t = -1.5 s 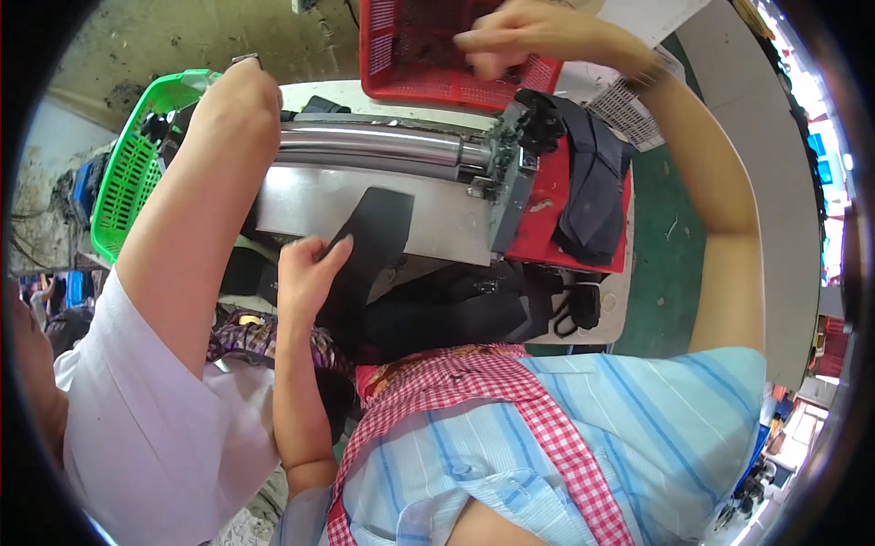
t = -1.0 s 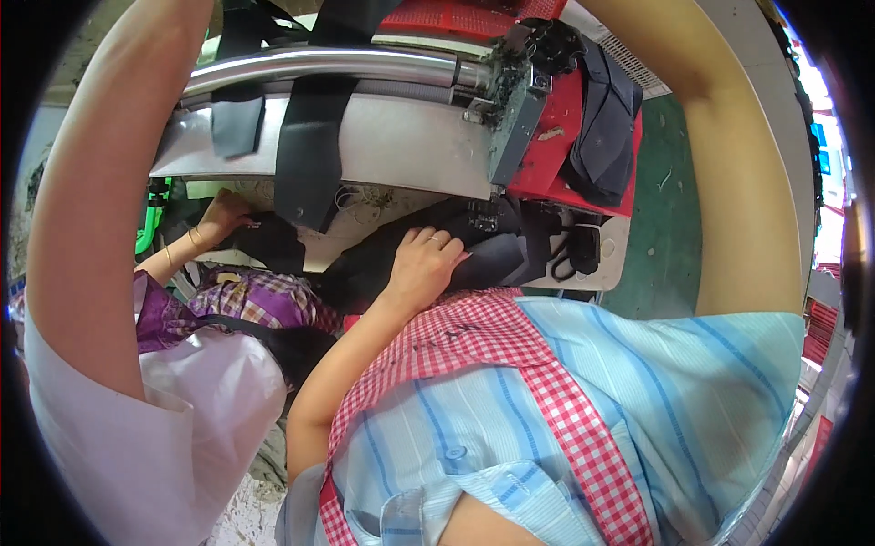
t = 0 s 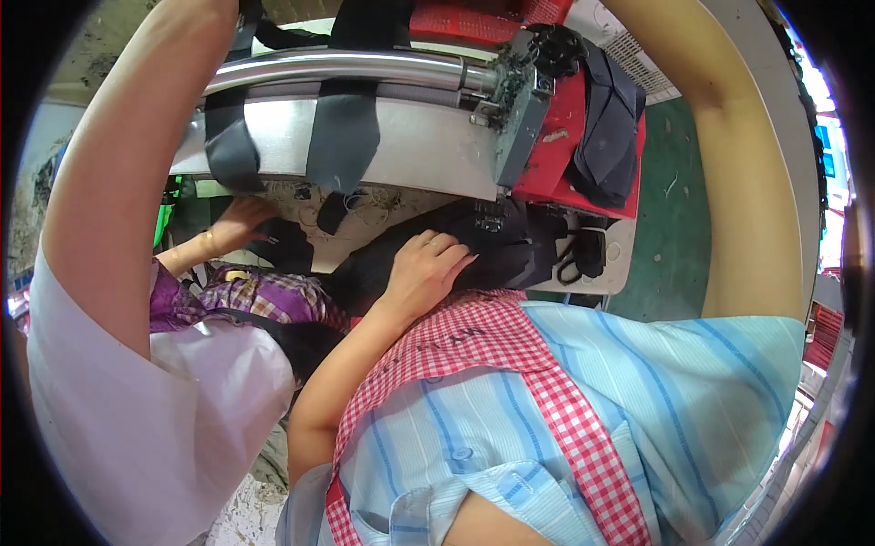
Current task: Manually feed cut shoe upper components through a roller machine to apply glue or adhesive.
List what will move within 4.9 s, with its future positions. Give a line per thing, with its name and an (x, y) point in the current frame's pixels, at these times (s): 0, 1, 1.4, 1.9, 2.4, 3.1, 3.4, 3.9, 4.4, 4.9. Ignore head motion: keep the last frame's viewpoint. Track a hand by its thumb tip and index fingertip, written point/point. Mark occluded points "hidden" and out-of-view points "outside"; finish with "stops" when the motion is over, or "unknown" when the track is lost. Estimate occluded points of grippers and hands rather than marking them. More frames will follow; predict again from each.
black shoe upper piece: hidden (331, 106) (381, 19) hidden hidden hidden hidden hidden hidden hidden
black shoe upper piece: hidden hidden (366, 198) (348, 119) (397, 29) hidden hidden hidden hidden hidden
black shoe upper piece: hidden hidden hidden hidden (370, 207) (333, 126) (340, 88) hidden hidden hidden
black shoe upper piece: hidden hidden hidden hidden hidden hidden hidden (345, 175) (345, 127) (403, 20)
left hand: (470, 259)/(464, 251) (436, 226)/(421, 209) (337, 173)/(333, 184) (465, 242)/(450, 220) (355, 165)/(347, 172) (454, 234)/(437, 221) (448, 249)/(434, 243) (328, 136)/(319, 147) (460, 252)/(439, 230) (357, 208)/(349, 209)
right hand: outside outside outside outside (405, 3)/(396, 11) (372, 24)/(398, 19) outside (378, 54)/(424, 45) outside outside

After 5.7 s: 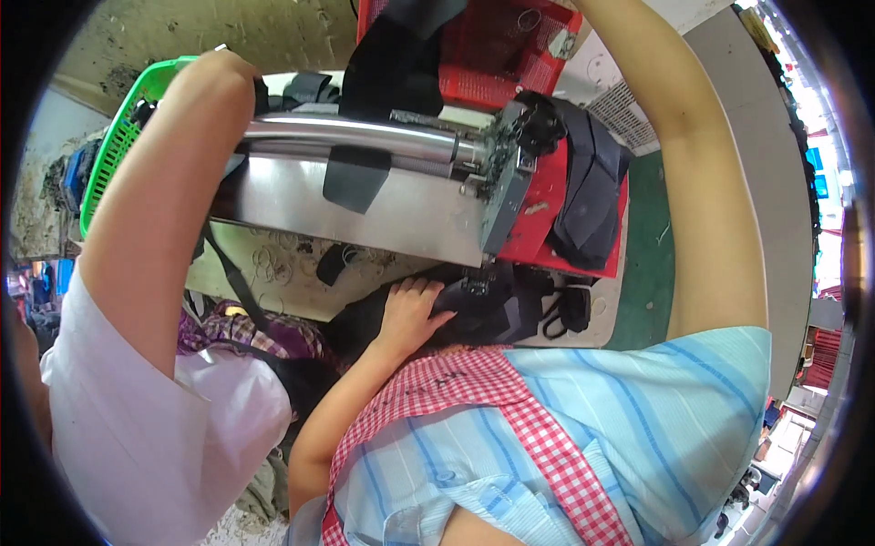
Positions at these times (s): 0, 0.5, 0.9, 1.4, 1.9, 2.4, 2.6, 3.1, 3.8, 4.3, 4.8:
black shoe upper piece: (379, 96) (577, 24) (585, 181) (578, 194) stops
black shoe upper piece: hidden hidden (445, 306) (344, 191) (371, 114) hidden hidden hidden hidden hidden hidden
black shoe upper piece: hidden hidden hidden hidden (417, 305) (356, 187) (355, 177) (426, 104) hidden hidden hidden
black shoe upper piece: hidden hidden hidden hidden hidden hidden hidden (346, 258) (341, 185) (386, 91) hidden
black shoe upper piece: hidden hidden hidden hidden hidden hidden hidden hidden hidden (406, 287) (352, 184)
left hand: (451, 313)/(440, 287) (447, 306)/(438, 285) (404, 304)/(397, 300) (398, 250)/(378, 242) (406, 282)/(392, 286) (446, 280)/(418, 261) (439, 292)/(430, 279) (344, 211)/(350, 219) (444, 290)/(420, 272) (389, 274)/(365, 287) (458, 294)/(430, 276)
right hand: outside (602, 29)/(615, 15) (602, 254)/(595, 237) (370, 121)/(399, 124) (423, 5)/outside (393, 107)/(402, 90) (412, 38)/(421, 20) (391, 110)/(408, 104) (385, 87)/(393, 59) (422, 26)/(401, 29) (386, 89)/(398, 83)

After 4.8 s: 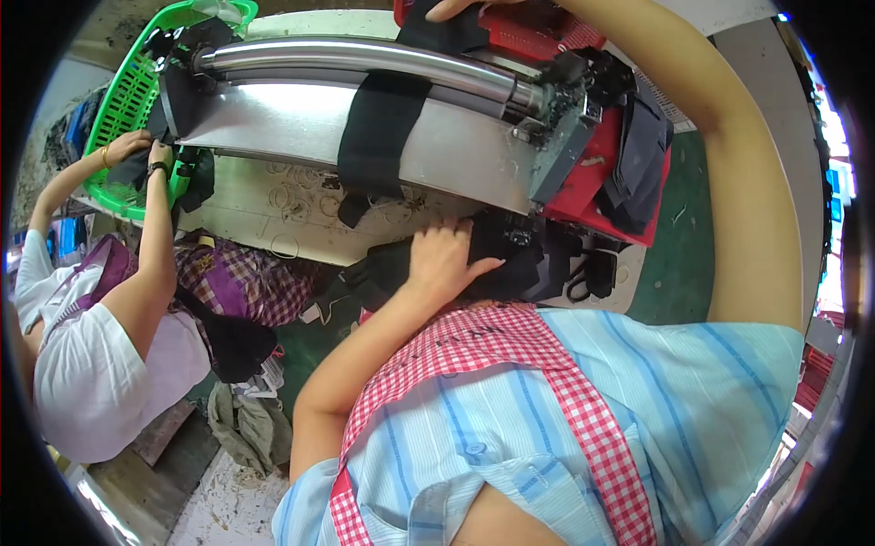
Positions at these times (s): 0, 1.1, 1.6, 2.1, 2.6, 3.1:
black shoe upper piece: hidden (383, 115) (437, 31) hidden hidden hidden
black shoe upper piece: hidden hidden (401, 172) (396, 101) (433, 36) hidden
black shoe upper piece: hidden hidden hidden hidden (418, 146) (398, 89)
left hand: (489, 249)/(461, 227) (473, 247)/(461, 236) (391, 130)/(371, 141) (482, 273)/(469, 262) (410, 137)/(388, 128) (462, 267)/(456, 255)
right hand: (432, 20)/(443, 18) outside (420, 65)/(441, 61) outside (431, 96)/(451, 68) outside

